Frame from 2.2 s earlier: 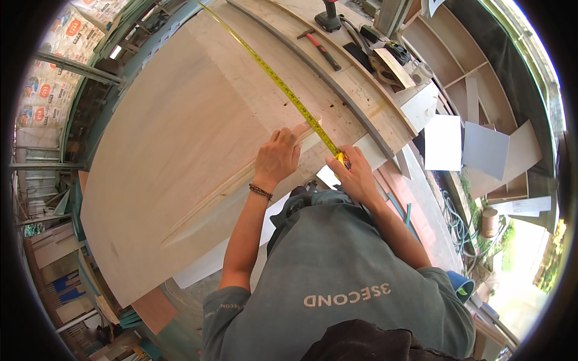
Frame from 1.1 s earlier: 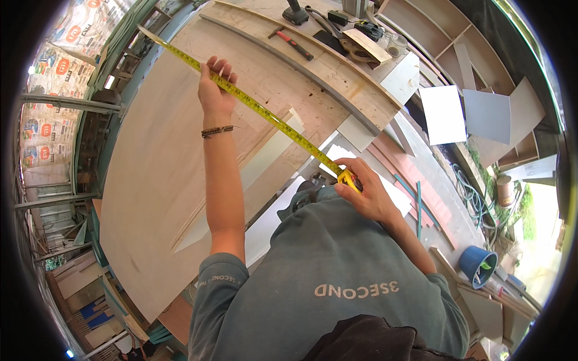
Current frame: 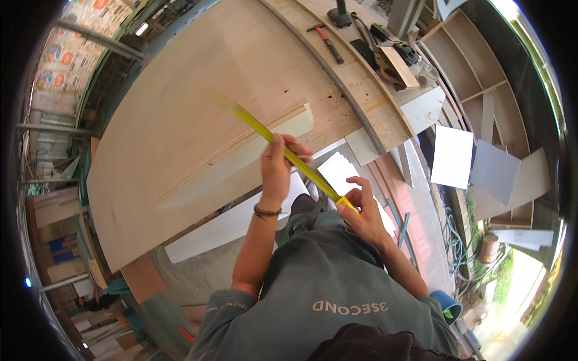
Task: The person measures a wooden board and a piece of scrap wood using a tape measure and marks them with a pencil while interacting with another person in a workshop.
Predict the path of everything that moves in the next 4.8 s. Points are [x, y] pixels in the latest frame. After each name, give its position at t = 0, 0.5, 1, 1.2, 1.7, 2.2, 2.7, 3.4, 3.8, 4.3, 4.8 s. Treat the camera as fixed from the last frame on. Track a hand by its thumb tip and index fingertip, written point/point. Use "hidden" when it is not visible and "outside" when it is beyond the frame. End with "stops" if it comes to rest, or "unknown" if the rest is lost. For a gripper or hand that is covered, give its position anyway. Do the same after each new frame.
yellow tape measure: [347, 207] [314, 205] [268, 253] [266, 278] [273, 289] [296, 288] [299, 288] [286, 292] [229, 327] [190, 307] [152, 289]
stack of pale laminated plywood boards: [237, 161] [237, 161] [229, 161] [232, 160] [297, 239] [365, 229] [355, 190] [258, 242] stops
left hand: [277, 137]/[296, 141] [302, 198]/[318, 185] [255, 247]/[261, 246] [255, 270]/[260, 269] [269, 275]/[275, 280] [301, 286]/[295, 288] [305, 285]/[298, 289] [291, 292]/[278, 280] [226, 318]/[231, 316] [180, 301]/[186, 302] [151, 281]/[156, 284]
right hand: [339, 207]/[349, 182] [300, 214]/[310, 189] [256, 146]/[242, 123] [245, 153]/[243, 133] [353, 273]/[367, 264] [378, 245]/[390, 246] [375, 207]/[383, 207] [284, 290]/[287, 289] [206, 272]/[206, 269] [175, 208]/[176, 208] [148, 264]/[151, 264]

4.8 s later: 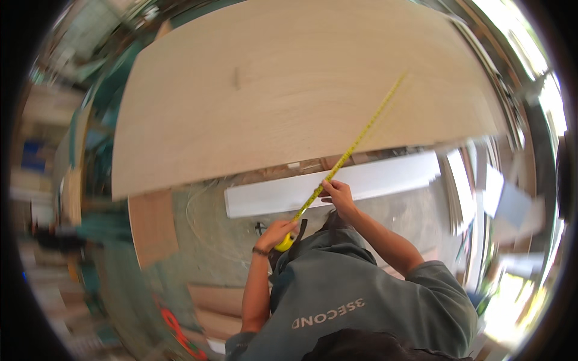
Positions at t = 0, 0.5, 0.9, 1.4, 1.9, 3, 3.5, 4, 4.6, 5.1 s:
yellow tape measure: [284, 242] [202, 239] [258, 194] [212, 152] [192, 112] [193, 103] [194, 105] [192, 103] [191, 104] [191, 99]
left hand: [294, 223]/[295, 233] [213, 229]/[213, 237] [271, 177]/[273, 186] [215, 154]/[218, 147] [195, 109]/[195, 106] [197, 97]/[187, 99] [198, 96]/[190, 96] [201, 97]/[189, 96] [204, 103]/[187, 104] [399, 118]/[394, 100]
right hand: [325, 181]/[321, 187] [348, 159]/[344, 164] [284, 167]/[279, 173] [360, 102]/[359, 108] [371, 79]/[370, 81] [366, 74]/[365, 78] [372, 75]/[371, 79] [369, 73]/[367, 79] [361, 249]/[357, 251] [410, 263]/[408, 265]

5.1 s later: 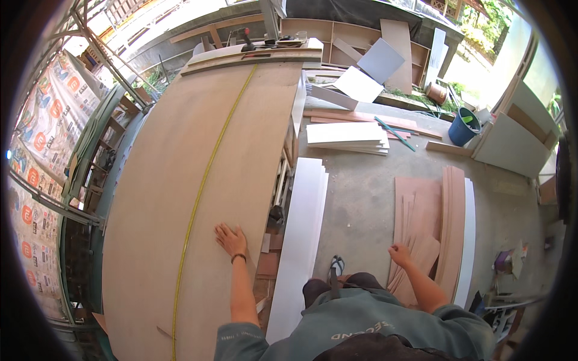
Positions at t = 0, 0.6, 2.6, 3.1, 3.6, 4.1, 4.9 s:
yellow tape measure: [185, 248] [185, 248] [185, 248] [185, 248] outside outside outside
left hand: [237, 227]/[219, 224] [236, 146]/[217, 152] [237, 143]/[224, 144] [218, 177]/[205, 183] [206, 354]/outside [172, 352]/outside [173, 353]/outside
right hand: [390, 249]/[392, 248] [344, 117]/[345, 118] [293, 61]/[298, 57] [226, 158]/[219, 153] [191, 273]/[179, 268] stops

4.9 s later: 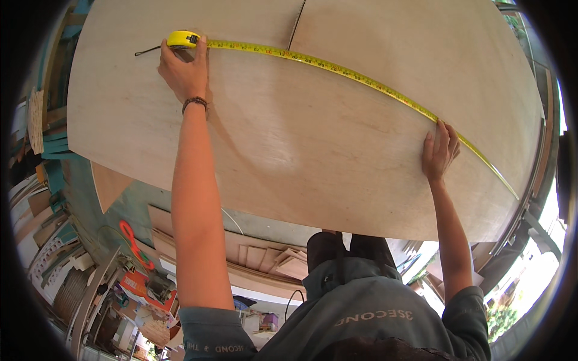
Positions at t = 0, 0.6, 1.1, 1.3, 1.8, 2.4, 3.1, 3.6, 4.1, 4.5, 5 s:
yellow tape measure: [183, 41] [183, 39] [185, 41] [184, 45] [207, 46] [426, 184] [517, 275] [521, 270] [525, 265] [530, 256] [531, 255]
left hand: [209, 38]/[166, 42] [209, 37]/[168, 41] [209, 38]/[168, 40] [208, 40]/[160, 44] [195, 40]/[173, 45] [428, 160]/[425, 145] [505, 187]/[513, 177] [506, 186]/[509, 178] [505, 186]/[505, 180] stops
right hand: [430, 136]/[440, 121] [432, 135]/[441, 120] [431, 135]/[440, 120] [430, 136]/[442, 121] [417, 134]/[435, 119] [431, 189]/[453, 182] [483, 256]/[486, 257] [484, 250]/[487, 250] [506, 225]/[507, 228] stops

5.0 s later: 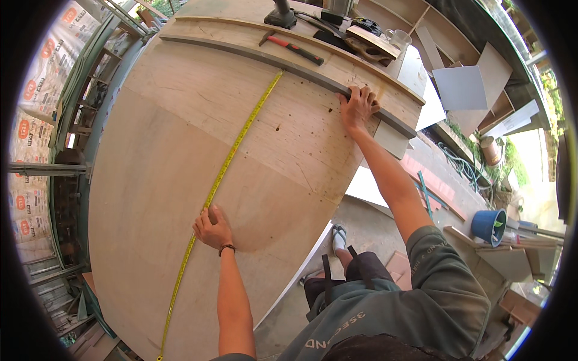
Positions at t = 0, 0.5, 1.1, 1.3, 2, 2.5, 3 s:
yellow tape measure: [160, 357] [161, 357] [183, 344] [194, 348] outside outside [164, 357]
left hand: [214, 208]/[207, 210] [213, 208]/[207, 210] [211, 205]/[203, 208] [209, 209]/[201, 211] [209, 216]/[201, 216] [214, 213]/[202, 213] [362, 111]/[336, 111]
right hand: [339, 97]/[349, 89] [339, 97]/[349, 89] [336, 102]/[346, 87] [371, 97]/[375, 84] [424, 108]/[412, 108] [423, 90]/[425, 84] [297, 62]/[292, 50]

